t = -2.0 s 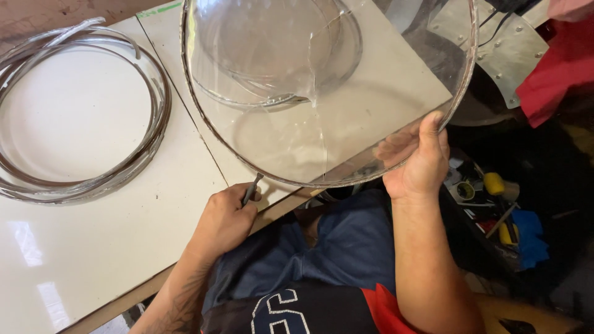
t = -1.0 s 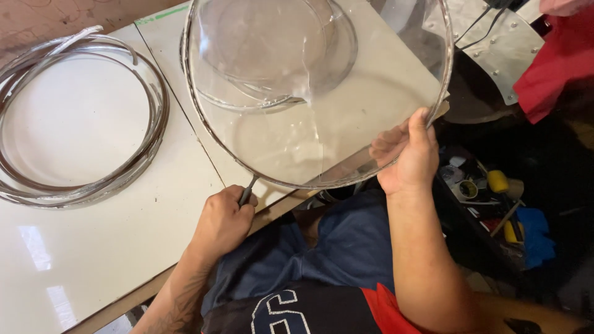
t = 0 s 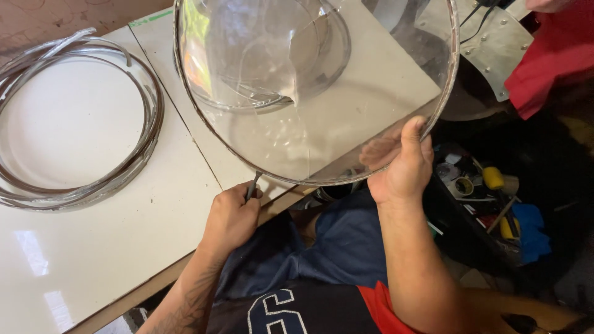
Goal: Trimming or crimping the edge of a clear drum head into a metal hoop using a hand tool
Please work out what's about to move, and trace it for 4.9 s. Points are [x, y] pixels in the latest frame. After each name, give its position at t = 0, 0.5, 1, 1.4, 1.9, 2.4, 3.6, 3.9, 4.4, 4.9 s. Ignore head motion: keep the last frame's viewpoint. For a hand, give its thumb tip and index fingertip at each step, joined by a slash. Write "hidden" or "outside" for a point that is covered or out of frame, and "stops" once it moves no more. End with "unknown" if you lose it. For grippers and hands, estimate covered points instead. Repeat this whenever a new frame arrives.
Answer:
torn clear drum head with metal hoop: [316, 67] [328, 66] [324, 64] [320, 64] [319, 66] [322, 60] [336, 57] [333, 57] [330, 59] [343, 45]
dark metal end-cutting pliers: [251, 187] [252, 189] [251, 186] [251, 187] [250, 187] [252, 186] [261, 184] [258, 182] [256, 181] [260, 178]
left hand: [253, 202]/[262, 198] [251, 207]/[260, 182] [251, 204]/[261, 192] [251, 203]/[260, 199] [249, 202]/[254, 204] [254, 203]/[262, 200] [259, 203]/[272, 185] [260, 200]/[272, 186] [258, 197]/[267, 193] [261, 198]/[273, 189]
right hand: [421, 117]/[402, 137] [435, 112]/[408, 131] [436, 125]/[409, 144] [433, 130]/[406, 146] [429, 135]/[404, 152] [439, 108]/[411, 126] [452, 105]/[421, 122] [446, 107]/[417, 126] [447, 100]/[416, 121] [465, 97]/[438, 117]

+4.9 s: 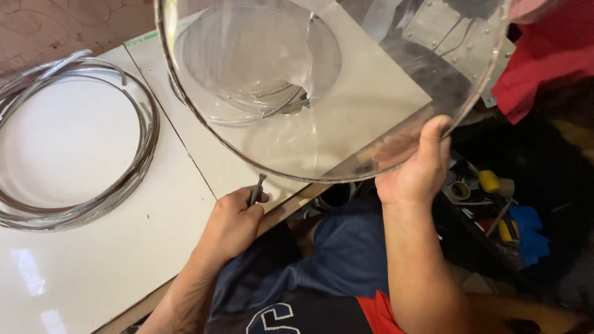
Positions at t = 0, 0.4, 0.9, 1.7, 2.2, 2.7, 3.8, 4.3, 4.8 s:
torn clear drum head with metal hoop: [332, 59] [328, 58] [314, 61] [293, 68] [299, 69] [340, 69] [337, 68] [326, 75] [321, 70]
dark metal end-cutting pliers: [256, 190] [256, 190] [251, 191] [239, 199] [241, 197] [252, 185] stops
left hand: [257, 209]/[269, 200] [256, 212]/[266, 199] [251, 209]/[264, 200] [240, 214]/[245, 219] [241, 214]/[247, 216] [248, 204]/[263, 190] [257, 199]/[265, 199] [254, 200]/[256, 208] [253, 201]/[257, 205]
right hand: [451, 107]/[428, 126] [456, 119]/[428, 134] [442, 119]/[416, 139] [419, 129]/[398, 146] [420, 111]/[390, 130] [454, 110]/[424, 127] [449, 119]/[419, 139] [432, 119]/[406, 138] [431, 104]/[405, 125]

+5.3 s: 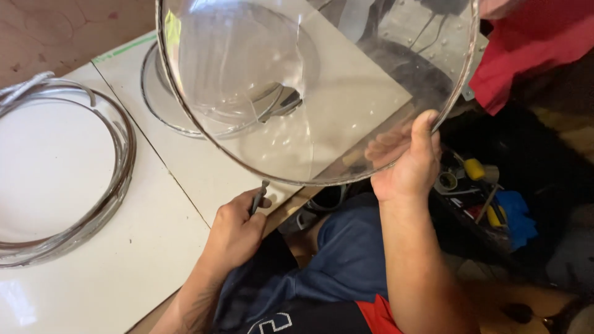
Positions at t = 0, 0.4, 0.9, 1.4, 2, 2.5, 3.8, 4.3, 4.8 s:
torn clear drum head with metal hoop: [317, 65] [320, 72] [299, 77] [288, 71] [294, 70] [286, 69] [298, 70] [283, 72] [285, 75]
left hand: [256, 217]/[266, 197] [263, 216]/[274, 204] [256, 216]/[267, 209] [251, 211]/[261, 209] [249, 212]/[259, 211] [248, 213]/[256, 212] [254, 222]/[266, 208] [253, 220]/[260, 218] [249, 218]/[261, 212]
right hand: [437, 114]/[407, 130] [438, 122]/[408, 139] [415, 135]/[390, 155] [398, 140]/[382, 165] [398, 130]/[382, 144] [405, 106]/[378, 128] [419, 121]/[394, 138] [403, 134]/[391, 150] [400, 136]/[386, 142]

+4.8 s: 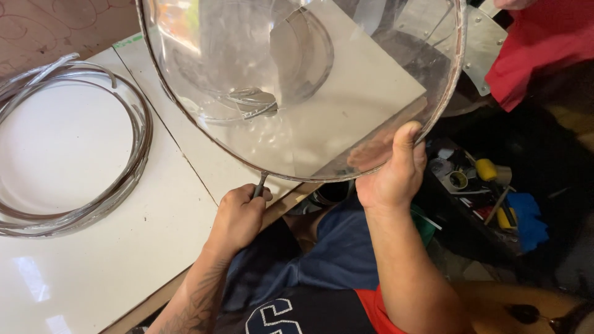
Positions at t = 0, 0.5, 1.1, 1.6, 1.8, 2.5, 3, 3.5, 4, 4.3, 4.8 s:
torn clear drum head with metal hoop: [302, 60] [299, 55] [308, 65] [308, 65] [319, 66] [279, 86] [266, 99] [258, 102] [260, 102] [261, 102] [265, 106]
dark metal end-cutting pliers: [259, 188] [257, 187] [260, 188] [265, 188] [267, 186] [208, 180] [205, 162] [210, 164] [208, 181] [199, 188] [204, 186]
left hand: [259, 202]/[271, 197] [258, 203]/[269, 199] [262, 202]/[270, 201] [267, 202]/[271, 202] [270, 197]/[278, 193] [221, 197]/[227, 181] [218, 176]/[224, 167] [215, 176]/[222, 174] [216, 191]/[223, 189] [210, 198]/[214, 196] [215, 196]/[218, 193]
right hand: [412, 124]/[398, 130] [408, 131]/[394, 134] [406, 132]/[393, 135] [421, 104]/[395, 123] [426, 103]/[400, 123] [377, 104]/[364, 120] [347, 104]/[332, 108] [330, 115]/[321, 116] [331, 114]/[327, 124] [331, 115]/[326, 117] [337, 111]/[327, 117]

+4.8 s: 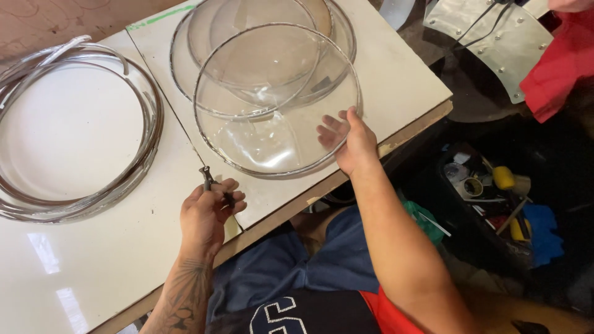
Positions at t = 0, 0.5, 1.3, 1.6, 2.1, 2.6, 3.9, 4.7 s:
torn clear drum head with metal hoop: [278, 99] [294, 67] [324, 65] [320, 65] [308, 67] [304, 65] [341, 66] [329, 73]
dark metal end-cutting pliers: [211, 183] [223, 175] [276, 204] [277, 204] [267, 198] [263, 196] [256, 192] [254, 192]
left hand: [221, 193]/[225, 190] [241, 174]/[244, 175] [277, 230]/[289, 205] [279, 228]/[293, 203] [271, 219]/[282, 207] [263, 214]/[273, 210] [256, 214]/[268, 199] [249, 213]/[262, 206]
right hand: [352, 109]/[342, 115] [409, 109]/[386, 117] [455, 137]/[433, 144] [449, 136]/[430, 148] [434, 150]/[405, 170] [426, 146]/[396, 169] [445, 108]/[421, 126] [445, 113]/[416, 135]

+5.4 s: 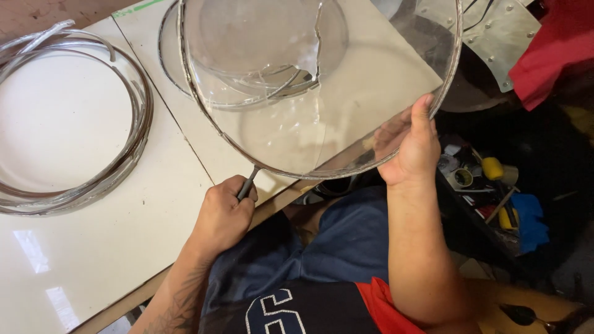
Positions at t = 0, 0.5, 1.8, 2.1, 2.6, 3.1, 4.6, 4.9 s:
torn clear drum head with metal hoop: [320, 61] [331, 55] [311, 56] [315, 56] [327, 58] [328, 60] [321, 63] [329, 61]
dark metal end-cutting pliers: [248, 184] [264, 190] [259, 184] [258, 184] [262, 186] [268, 188] stops
left hand: [245, 203]/[256, 200] [264, 209]/[278, 190] [258, 205]/[268, 204] [257, 204]/[266, 206] [260, 205]/[265, 208] [269, 210]/[278, 206] [266, 206]/[270, 208] [272, 206]/[279, 205]
right hand: [431, 96]/[407, 119] [447, 92]/[421, 115] [413, 145]/[393, 161] [420, 133]/[402, 146] [429, 115]/[411, 132] [430, 119]/[414, 130] [424, 114]/[393, 137] [428, 116]/[398, 135]

